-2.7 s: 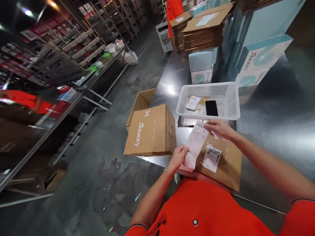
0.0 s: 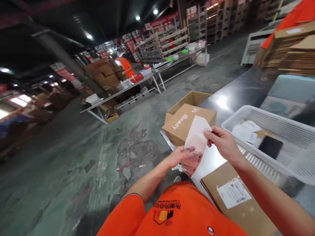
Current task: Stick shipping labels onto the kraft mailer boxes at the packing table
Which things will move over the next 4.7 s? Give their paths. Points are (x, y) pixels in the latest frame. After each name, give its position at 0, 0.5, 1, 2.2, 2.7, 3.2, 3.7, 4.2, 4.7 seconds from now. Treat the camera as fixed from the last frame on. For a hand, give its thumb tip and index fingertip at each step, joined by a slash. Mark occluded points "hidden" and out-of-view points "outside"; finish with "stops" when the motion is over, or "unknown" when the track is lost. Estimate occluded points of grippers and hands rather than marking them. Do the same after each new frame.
strip of shipping labels: (195, 146) (160, 137) (173, 140) (174, 145) (179, 152) (170, 141) (172, 139) (161, 136) (165, 132)
flat kraft mailer box: (187, 121) (187, 121) (187, 121) (244, 179) (240, 191) stops
flat kraft mailer box: hidden hidden hidden (187, 123) (187, 123) (187, 123) (187, 123) (187, 123) (194, 127)
white shipping label: hidden hidden (182, 122) (235, 179) (214, 175) stops
white shipping label: hidden hidden hidden hidden hidden hidden (173, 132) (183, 122) (189, 125)
left hand: (188, 147)/(193, 149) (160, 131)/(161, 127) (168, 145)/(172, 143) (170, 145)/(171, 150) (174, 150)/(179, 145) (168, 140)/(171, 139) (170, 139)/(171, 141) (161, 134)/(164, 137) (165, 134)/(168, 137)
right hand: (203, 131)/(205, 135) (161, 130)/(164, 135) (183, 119)/(187, 120) (254, 197)/(267, 199) (183, 140)/(186, 147) (172, 131)/(175, 137) (176, 124)/(179, 128) (182, 118)/(188, 112) (206, 131)/(215, 130)

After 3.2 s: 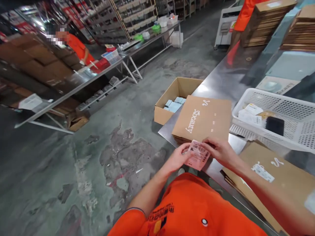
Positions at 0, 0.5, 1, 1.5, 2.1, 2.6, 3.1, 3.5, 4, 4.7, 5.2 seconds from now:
strip of shipping labels: (198, 155) (196, 149) (174, 144) (180, 140) (216, 172) (201, 158) (175, 146) (177, 138) (208, 165) (205, 158) (176, 148)
flat kraft mailer box: (204, 119) (204, 119) (204, 119) (206, 123) (268, 180) (268, 180) (268, 180) (268, 180) hidden hidden hidden
flat kraft mailer box: hidden hidden hidden hidden (205, 122) (205, 122) (205, 122) (205, 122) (228, 142) (271, 180) (271, 180)
white shipping label: hidden (198, 140) (196, 120) (202, 122) (266, 179) (266, 179) (266, 179) (266, 179) hidden hidden hidden
white shipping label: hidden hidden hidden hidden hidden hidden (199, 123) (203, 125) (217, 136) (273, 182) (273, 182)
left hand: (194, 154)/(193, 148) (195, 150)/(192, 150) (175, 143)/(177, 144) (184, 144)/(184, 144) (219, 182)/(217, 181) (200, 147)/(192, 153) (178, 152)/(178, 153) (179, 139)/(179, 140) (209, 171)/(208, 177) (205, 148)/(199, 153) (178, 153)/(179, 156)
right hand: (201, 142)/(202, 147) (201, 129)/(202, 133) (194, 115)/(199, 106) (229, 128)/(236, 124) (267, 180)/(267, 167) (204, 144)/(204, 147) (201, 115)/(199, 109) (194, 136)/(193, 128) unknown

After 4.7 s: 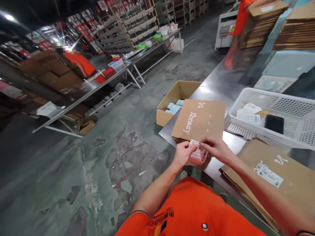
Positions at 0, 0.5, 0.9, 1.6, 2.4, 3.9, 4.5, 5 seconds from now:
strip of shipping labels: (198, 153) (173, 146) (179, 138) (182, 148) (187, 161) (203, 162) (184, 157) (182, 140)
white shipping label: hidden (198, 124) (265, 183) (265, 183) (265, 183) hidden hidden hidden
white shipping label: hidden hidden hidden hidden (195, 123) (256, 172) stops
left hand: (198, 143)/(194, 149) (175, 150)/(176, 153) (179, 143)/(180, 143) unknown
right hand: (199, 144)/(199, 147) (198, 112)/(198, 107) (198, 127)/(200, 120) (241, 164)/(239, 155) (198, 119)/(202, 112) (208, 152)/(206, 155) (199, 117)/(202, 107) (202, 128)/(207, 120)

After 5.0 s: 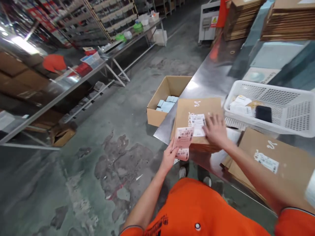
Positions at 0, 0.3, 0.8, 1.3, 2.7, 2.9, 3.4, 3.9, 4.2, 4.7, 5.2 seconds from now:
strip of shipping labels: (183, 143) (218, 164) (226, 174) (197, 162) (218, 162) (232, 170) (214, 169) (192, 154) (173, 139) (208, 158) (203, 157)
flat kraft mailer box: (199, 120) (247, 142) (294, 179) (294, 179) (294, 179) hidden hidden hidden hidden hidden hidden
flat kraft mailer box: hidden (198, 124) (198, 124) (198, 124) (252, 147) (269, 173) (272, 170) (272, 170) (272, 170) (272, 170) hidden
flat kraft mailer box: hidden hidden hidden hidden (197, 124) (197, 124) (197, 124) (197, 124) (197, 124) (226, 133) (275, 172)
white shipping label: (198, 125) (248, 149) (268, 172) (268, 172) hidden hidden hidden hidden hidden hidden hidden
white shipping label: hidden hidden hidden hidden (250, 152) (259, 174) (263, 179) (263, 179) (263, 179) (263, 179) hidden
white shipping label: hidden hidden hidden hidden hidden hidden hidden (194, 125) (193, 127) (227, 139) (272, 179)
left hand: (179, 148)/(180, 146) (211, 171)/(212, 175) (223, 178)/(221, 183) (195, 156)/(193, 151) (219, 172)/(218, 173) (232, 177)/(228, 179) (216, 165)/(210, 157) (191, 163)/(188, 162) (173, 147)/(176, 149) (206, 166)/(208, 171) unknown
right hand: (201, 127)/(204, 118) (272, 160)/(278, 159) (241, 159)/(233, 153) (199, 154)/(199, 157) (282, 169)/(284, 170) (292, 198)/(302, 202) (222, 160)/(217, 161) (197, 120)/(198, 117) (188, 124)/(187, 117) (249, 144)/(254, 142) (261, 167)/(256, 155)

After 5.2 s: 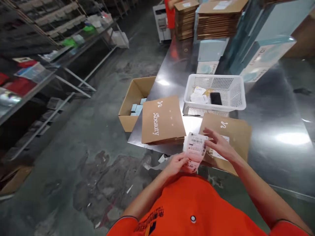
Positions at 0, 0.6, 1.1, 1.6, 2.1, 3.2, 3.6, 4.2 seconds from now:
strip of shipping labels: (167, 146) (164, 147) (146, 142) (171, 146) (195, 156) (160, 148) (161, 152) (149, 140)
flat kraft mailer box: (162, 119) (162, 119) (162, 119) (190, 121) (222, 140) stops
white shipping label: hidden (160, 126) (158, 124) (191, 126) (214, 143) stops
white shipping label: hidden hidden hidden hidden hidden hidden (160, 123) (168, 123)
right hand: (205, 140)/(205, 132) (161, 120)/(162, 120) (152, 123)/(151, 117) (209, 126)/(214, 121) (205, 140)/(203, 137) (159, 142)/(163, 143) (158, 115)/(159, 112) (174, 122)/(177, 115)

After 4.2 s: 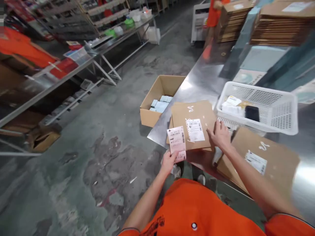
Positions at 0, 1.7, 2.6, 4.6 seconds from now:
strip of shipping labels: (177, 144) (171, 152) (229, 170) (233, 174)
flat kraft mailer box: (194, 125) (254, 160) hidden hidden
flat kraft mailer box: hidden hidden (195, 129) (263, 168)
white shipping label: (195, 130) (254, 159) hidden hidden
left hand: (180, 151)/(180, 153) (168, 151)/(170, 150) (230, 177)/(220, 181) (230, 178)/(229, 177)
right hand: (205, 132)/(209, 125) (184, 125)/(183, 119) unknown

